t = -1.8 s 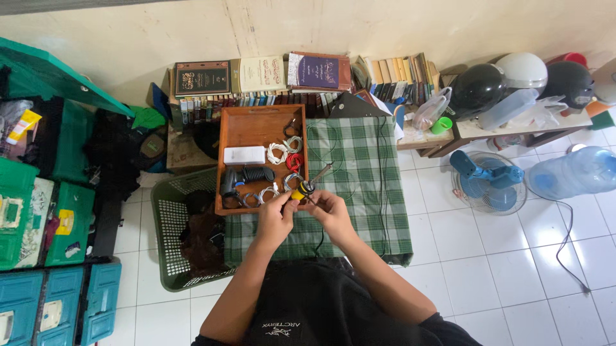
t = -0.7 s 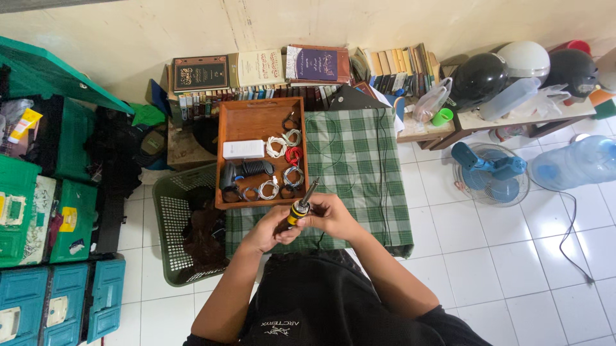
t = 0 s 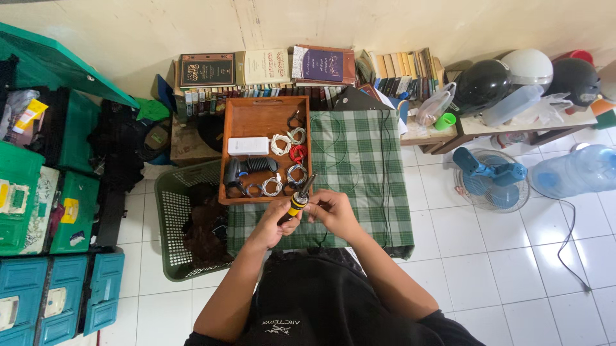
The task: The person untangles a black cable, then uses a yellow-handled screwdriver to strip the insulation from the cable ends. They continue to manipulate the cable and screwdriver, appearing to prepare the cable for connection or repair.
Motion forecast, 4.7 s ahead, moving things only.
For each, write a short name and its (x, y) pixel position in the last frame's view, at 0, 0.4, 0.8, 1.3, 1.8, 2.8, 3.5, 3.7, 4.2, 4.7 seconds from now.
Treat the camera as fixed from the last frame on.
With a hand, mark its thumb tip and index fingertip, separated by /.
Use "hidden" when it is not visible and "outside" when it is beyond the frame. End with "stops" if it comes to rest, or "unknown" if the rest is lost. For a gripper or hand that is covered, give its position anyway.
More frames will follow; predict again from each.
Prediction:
yellow and black handled tool with metal shaft: (298, 200) (300, 194) (304, 190) (309, 193) (312, 196) (300, 206) (300, 201) (301, 200) (298, 196) (296, 195)
left hand: (288, 202)/(298, 217) (292, 199)/(298, 210) (298, 198)/(301, 207) (308, 203)/(303, 194) (302, 209)/(310, 206) (289, 205)/(303, 217) (286, 200)/(304, 210) (287, 199)/(302, 213) (284, 197)/(298, 212) (282, 196)/(296, 211)
right hand: (305, 208)/(304, 205) (304, 206)/(308, 207) (304, 205)/(307, 201) (304, 205)/(309, 201) (309, 210)/(312, 204) (302, 220)/(305, 212) (302, 213)/(301, 203) (302, 212)/(302, 203) (299, 210)/(300, 203) (297, 209)/(300, 204)

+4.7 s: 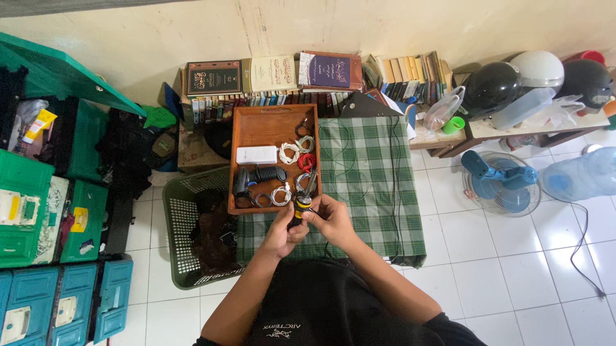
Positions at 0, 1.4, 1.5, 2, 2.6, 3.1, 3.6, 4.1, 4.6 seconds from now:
yellow and black handled tool with metal shaft: (302, 201) (308, 215) (309, 215) (312, 199) (327, 199) (329, 207) (329, 200) (330, 212) (330, 199)
thin black cable: (326, 247) (325, 246) (325, 246) (329, 246) (333, 243) (335, 243) stops
left hand: (289, 202)/(303, 216) (297, 212)/(306, 231) (297, 212)/(306, 231) (303, 203)/(310, 215) (319, 209)/(324, 211) (318, 208)/(323, 223) (317, 205)/(327, 216) (319, 207)/(330, 222) (320, 203)/(323, 217)
right hand: (304, 215)/(307, 209) (308, 229)/(311, 222) (308, 227)/(312, 220) (310, 212)/(319, 211) (323, 212)/(329, 213) (327, 219)/(328, 214) (326, 212)/(336, 214) (329, 223)/(334, 220) (330, 210)/(334, 213)

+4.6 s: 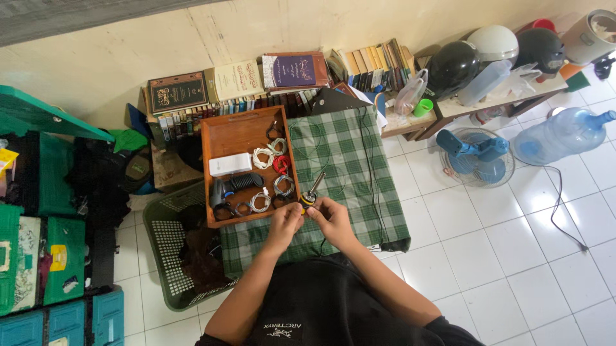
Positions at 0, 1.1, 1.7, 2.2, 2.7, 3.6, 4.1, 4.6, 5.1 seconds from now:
yellow and black handled tool with metal shaft: (308, 199) (316, 195) (313, 205) (310, 197) (309, 193) (306, 208) (308, 207) (306, 213) (309, 206)
left hand: (299, 204)/(304, 218) (316, 205)/(311, 202) (302, 207)/(309, 225) (298, 203)/(306, 220) (304, 202)/(305, 208) (293, 204)/(305, 223) (295, 203)/(315, 216) (293, 203)/(304, 226) (297, 202)/(307, 224)
right hand: (309, 210)/(314, 213) (316, 201)/(312, 201) (314, 216)/(308, 211) (308, 208)/(309, 207) (309, 202)/(313, 206) (305, 216)/(311, 216) (306, 216)/(310, 214) (305, 223)/(309, 220) (309, 215)/(309, 213)

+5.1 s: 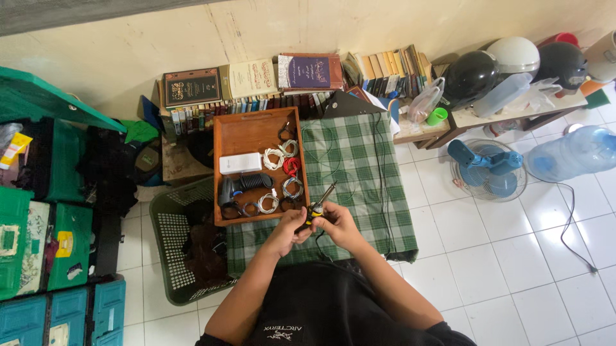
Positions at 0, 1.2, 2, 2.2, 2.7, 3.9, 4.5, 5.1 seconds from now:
yellow and black handled tool with metal shaft: (314, 211) (306, 201) (314, 202) (313, 205) (307, 209) (307, 204) (304, 212) (307, 203)
thin black cable: (318, 243) (328, 255) (325, 244) (325, 246) (322, 245) (322, 245) (319, 244) (316, 244)
left hand: (302, 207)/(310, 230) (301, 205)/(305, 220) (312, 217)/(307, 216) (302, 208)/(310, 221) (295, 206)/(305, 229) (296, 206)/(306, 218) (291, 207)/(304, 227) (297, 206)/(305, 217)
right hand: (313, 220)/(313, 218) (307, 214)/(307, 215) (310, 210)/(310, 214) (311, 215)/(309, 217) (307, 219)/(303, 214) (306, 217)/(310, 219) (304, 225)/(304, 217) (302, 218)/(301, 212)

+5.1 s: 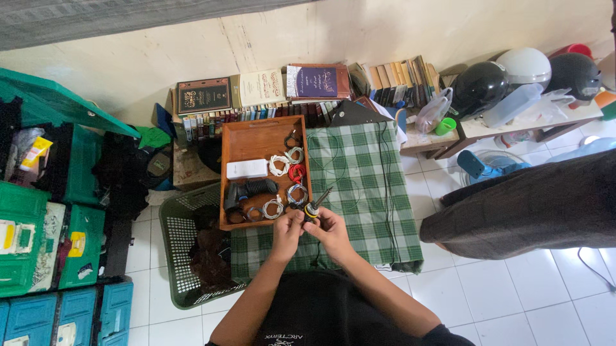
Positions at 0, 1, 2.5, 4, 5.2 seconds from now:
thin black cable: (319, 251) (322, 250) (325, 251) (339, 252) (337, 249)
left hand: (301, 212)/(309, 223) (294, 214)/(309, 227) (303, 212)/(308, 214) (318, 217)/(315, 220) (317, 215)/(316, 222)
right hand: (306, 224)/(305, 218) (305, 226)/(306, 216) (309, 225)/(319, 213) (323, 226)/(323, 219) (322, 222)/(323, 219)

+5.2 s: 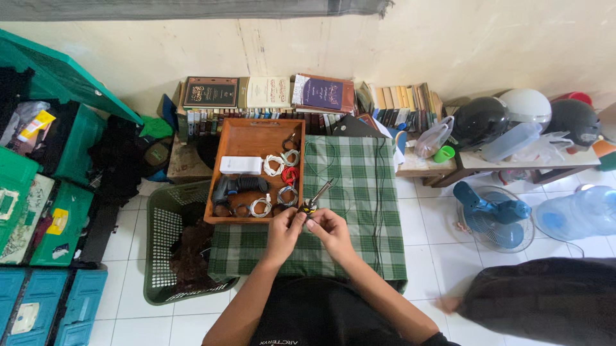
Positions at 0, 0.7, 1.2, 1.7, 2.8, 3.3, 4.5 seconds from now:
yellow and black handled tool with metal shaft: (308, 208) (309, 215) (310, 229) (308, 210) (310, 200) (318, 204) (318, 222)
left hand: (305, 213)/(303, 221) (297, 207)/(314, 219) (296, 228)/(313, 252) (302, 217)/(306, 227) (308, 207)/(310, 220) (316, 213)/(306, 210) (304, 220)/(311, 242)
right hand: (309, 221)/(311, 219) (316, 220)/(309, 221) (316, 238)/(308, 239) (311, 224)/(316, 226) (312, 218)/(312, 215) (320, 218)/(318, 221) (316, 233)/(315, 230)

